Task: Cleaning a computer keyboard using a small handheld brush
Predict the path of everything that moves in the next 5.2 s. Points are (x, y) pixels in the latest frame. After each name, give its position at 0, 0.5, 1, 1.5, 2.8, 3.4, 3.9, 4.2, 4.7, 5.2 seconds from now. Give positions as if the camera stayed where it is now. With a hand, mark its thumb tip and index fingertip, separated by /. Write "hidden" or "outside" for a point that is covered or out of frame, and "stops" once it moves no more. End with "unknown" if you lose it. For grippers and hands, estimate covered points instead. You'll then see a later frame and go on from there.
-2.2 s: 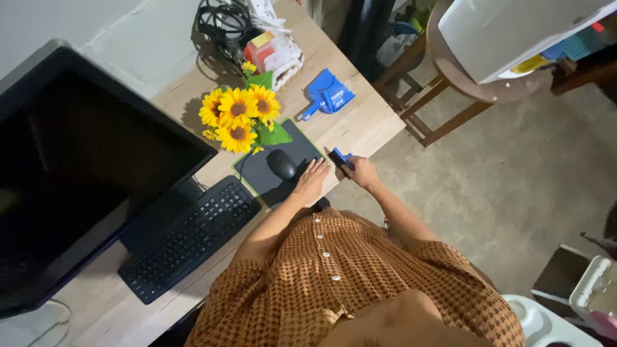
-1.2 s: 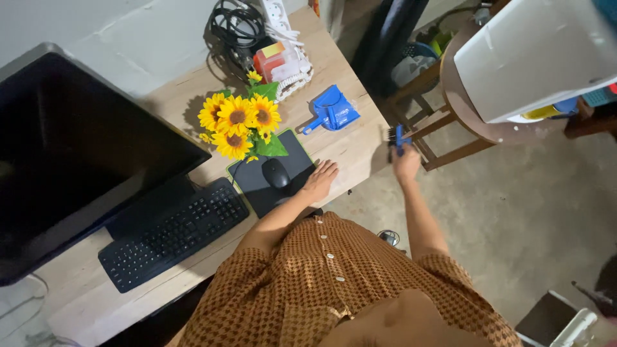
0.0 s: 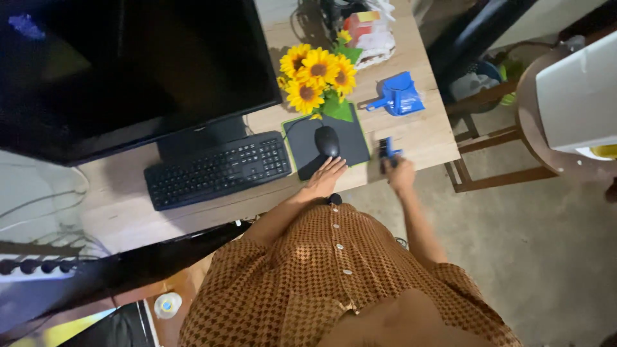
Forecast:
small blue hand brush: (389, 151) (367, 157) (358, 167) (342, 171) (307, 172) (328, 165) (328, 158) (283, 161) (291, 158) (282, 147)
left hand: (334, 182)/(348, 166) (295, 186)/(308, 169) (287, 184)/(295, 167) (272, 181)/(286, 156) (261, 177)/(270, 134) (235, 184)/(242, 139) (196, 179)/(173, 139) (228, 187)/(230, 146) (263, 180)/(271, 140) (253, 179)/(258, 133)
right hand: (386, 159)/(391, 161) (361, 164)/(367, 166) (350, 173)/(356, 175) (339, 177)/(343, 180) (303, 179)/(308, 180) (324, 173)/(329, 176) (321, 167)/(327, 171) (277, 166)/(285, 172) (286, 163)/(291, 169) (278, 155)/(284, 158)

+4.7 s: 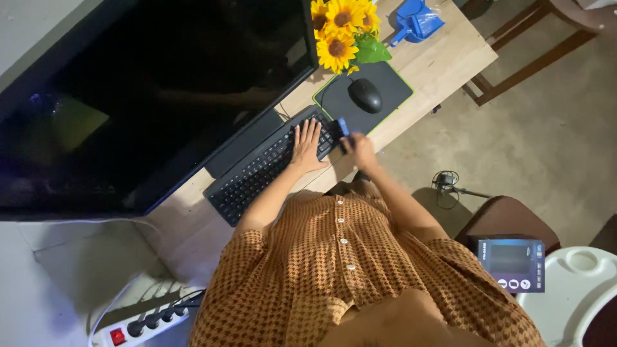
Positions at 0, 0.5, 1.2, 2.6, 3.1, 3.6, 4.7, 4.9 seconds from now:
small blue hand brush: (344, 132) (332, 125) (344, 122) (333, 144) (322, 159) (340, 152) (263, 134) (264, 146)
left hand: (326, 165)/(320, 123) (316, 168)/(305, 121) (314, 167)/(299, 124) (295, 177)/(280, 143) (301, 188)/(288, 151) (297, 188)/(284, 155) (250, 172)/(242, 167) (245, 175)/(238, 166)
right hand: (342, 139)/(348, 143) (331, 135)/(337, 136) (342, 129)/(348, 131) (331, 153)/(339, 150) (321, 166)/(326, 163) (339, 159)/(346, 156) (265, 145)/(274, 139) (267, 158)/(276, 150)

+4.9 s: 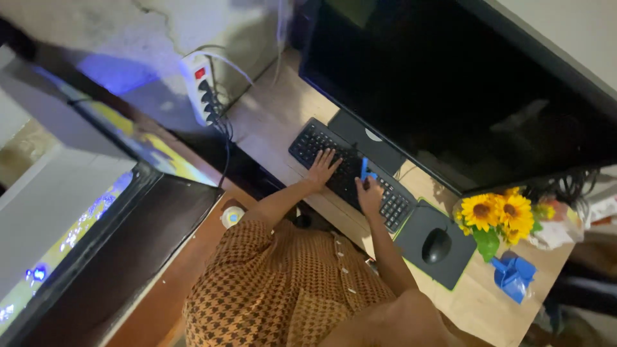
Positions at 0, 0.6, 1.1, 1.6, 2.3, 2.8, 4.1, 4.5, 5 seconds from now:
small blue hand brush: (364, 172) (389, 235) (390, 247) (385, 248) (431, 295) (445, 300) (502, 335) (494, 333) (480, 324)
left hand: (339, 161)/(348, 154) (326, 187)/(365, 170) (321, 185)/(358, 157) (346, 227)/(383, 219) (381, 277)/(414, 272) (406, 297)/(437, 293) (446, 322)/(463, 312) (464, 323)/(486, 321) (454, 329)/(473, 321)
right hand: (355, 176)/(363, 183) (382, 238)/(383, 242) (382, 250)/(382, 253) (378, 254)/(381, 256) (426, 300)/(426, 302) (439, 306)/(441, 309) (494, 339)/(496, 342) (490, 334)/(493, 336) (474, 329)/(477, 331)

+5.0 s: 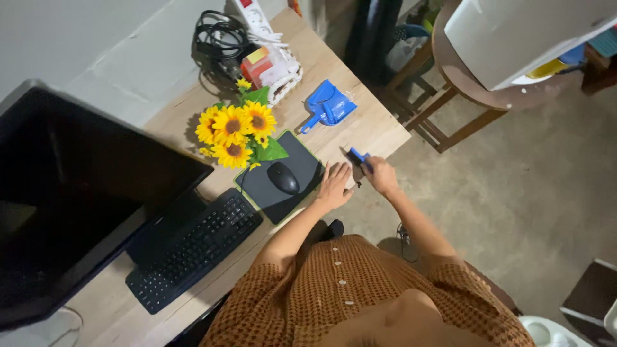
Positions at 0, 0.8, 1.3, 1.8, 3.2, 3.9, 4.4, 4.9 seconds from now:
small blue hand brush: (359, 159) (365, 176) (330, 208) (298, 223) (278, 214) (260, 216) (284, 210) (304, 207)
left hand: (354, 191)/(351, 169) (307, 240)/(303, 217) (279, 266)/(274, 242) (266, 274)/(259, 249) (236, 269)/(225, 247) (232, 267)/(221, 242) (239, 266)/(231, 241) (269, 256)/(269, 233)
right hand: (361, 167)/(365, 164) (365, 184)/(368, 185) (331, 218)/(335, 217) (299, 230)/(302, 228) (277, 221)/(284, 222) (258, 229)/(263, 225) (285, 220)/(290, 220) (300, 215)/(307, 216)

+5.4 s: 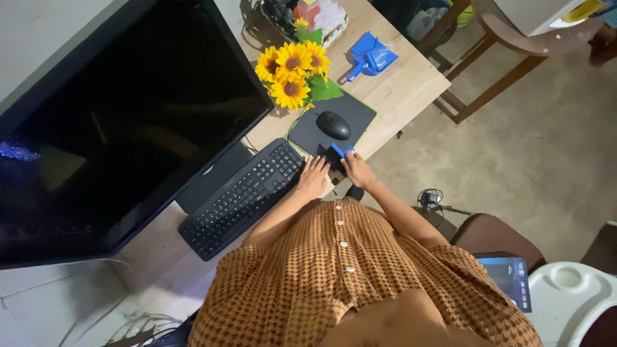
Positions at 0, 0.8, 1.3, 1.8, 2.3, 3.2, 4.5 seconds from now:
small blue hand brush: (337, 154) (337, 155) (392, 127) (385, 116) (409, 97) (448, 70) (387, 105)
left hand: (327, 179)/(331, 161) (320, 179)/(322, 164) (328, 182)/(333, 167) (362, 147)/(369, 127) (363, 135)/(366, 111) (363, 124)/(362, 121) (363, 126)/(365, 119)
right hand: (341, 159)/(346, 159) (339, 161)/(344, 162) (392, 134)/(396, 136) (387, 122)/(391, 122) (411, 104)/(414, 106) (446, 82)/(448, 81) (388, 112)/(391, 111)

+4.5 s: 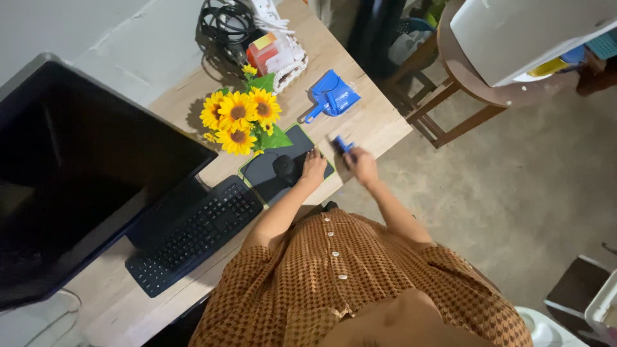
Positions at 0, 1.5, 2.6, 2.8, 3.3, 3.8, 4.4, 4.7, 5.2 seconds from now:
small blue hand brush: (343, 147) (267, 203) (227, 202) (250, 181) (234, 197) (242, 209) (267, 206) (251, 226) (262, 226)
left hand: (320, 164)/(324, 156) (244, 231)/(237, 210) (217, 248)/(197, 214) (214, 247)/(190, 213) (217, 245)/(197, 212) (218, 244)/(201, 212) (217, 243)/(200, 211) (217, 243)/(201, 211) (227, 244)/(216, 213)
right hand: (344, 155)/(347, 153) (266, 212)/(275, 215) (229, 211)/(235, 206) (250, 192)/(258, 191) (235, 208)/(242, 206) (245, 220)/(249, 217) (269, 218)/(278, 219) (253, 240)/(259, 239) (268, 239)/(267, 233)

